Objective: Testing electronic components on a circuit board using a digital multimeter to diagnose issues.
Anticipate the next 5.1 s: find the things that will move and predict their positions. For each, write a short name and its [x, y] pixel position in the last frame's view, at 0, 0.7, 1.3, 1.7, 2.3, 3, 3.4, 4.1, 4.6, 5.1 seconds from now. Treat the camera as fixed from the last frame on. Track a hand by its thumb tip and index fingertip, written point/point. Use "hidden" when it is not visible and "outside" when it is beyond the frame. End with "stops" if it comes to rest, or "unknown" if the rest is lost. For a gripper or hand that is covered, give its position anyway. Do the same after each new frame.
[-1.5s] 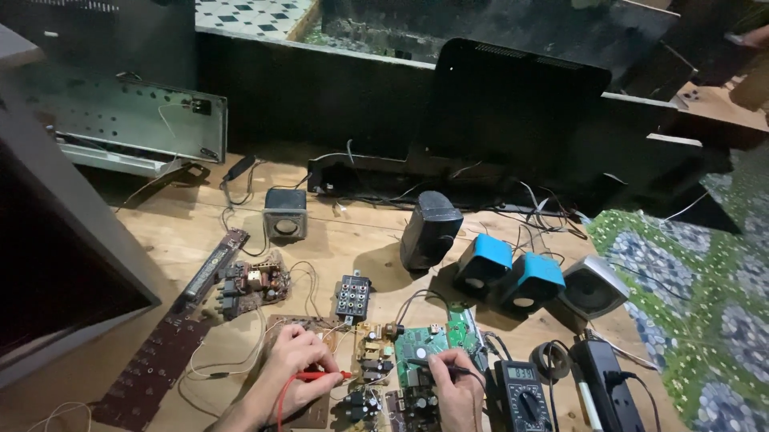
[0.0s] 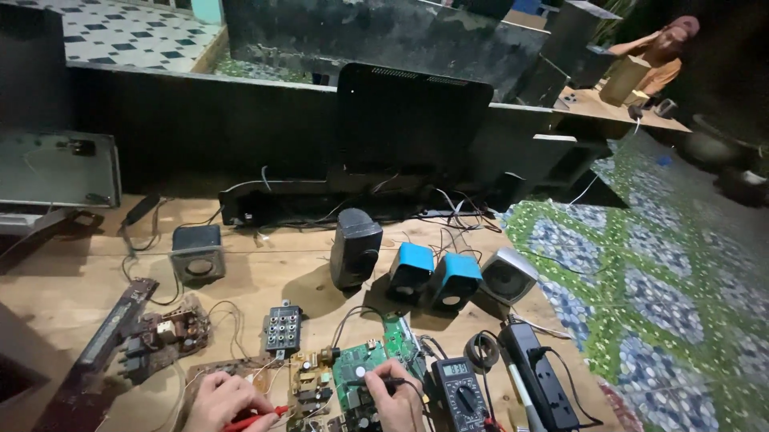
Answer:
red multimeter probe: [256, 419] [259, 416] [258, 424] [265, 427] [267, 431] [261, 422] stops
left hand: [276, 410]/[268, 420] [279, 412]/[269, 412] [278, 428]/[274, 416] [283, 429]/[281, 416] outside/[279, 423] [284, 422]/[279, 423] stops

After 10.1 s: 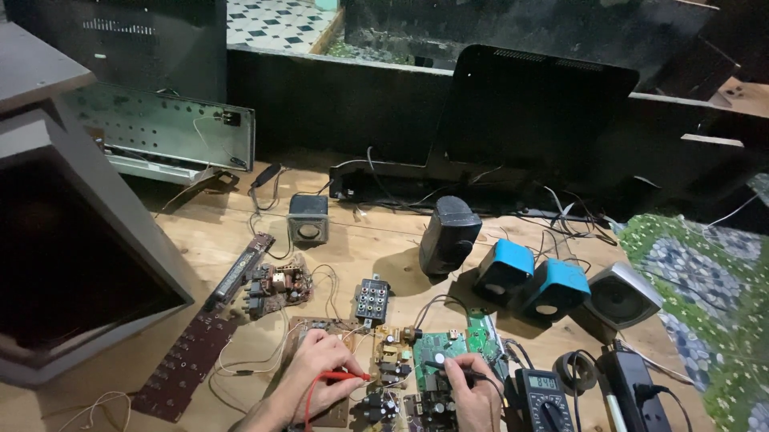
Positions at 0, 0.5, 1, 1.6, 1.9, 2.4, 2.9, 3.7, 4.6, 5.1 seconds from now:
black multimeter probe: [466, 372] [466, 373] [466, 374] [464, 372] [464, 374] [466, 373] [466, 374] [465, 374] [448, 380] [448, 377]
right hand: [448, 359]/[447, 372] [447, 359]/[447, 370] [449, 360]/[448, 371] [449, 360]/[450, 371] [448, 360]/[448, 371] [448, 361]/[447, 372] [448, 360]/[448, 373] [448, 361]/[447, 371] [431, 369]/[434, 381] [432, 367]/[434, 375]

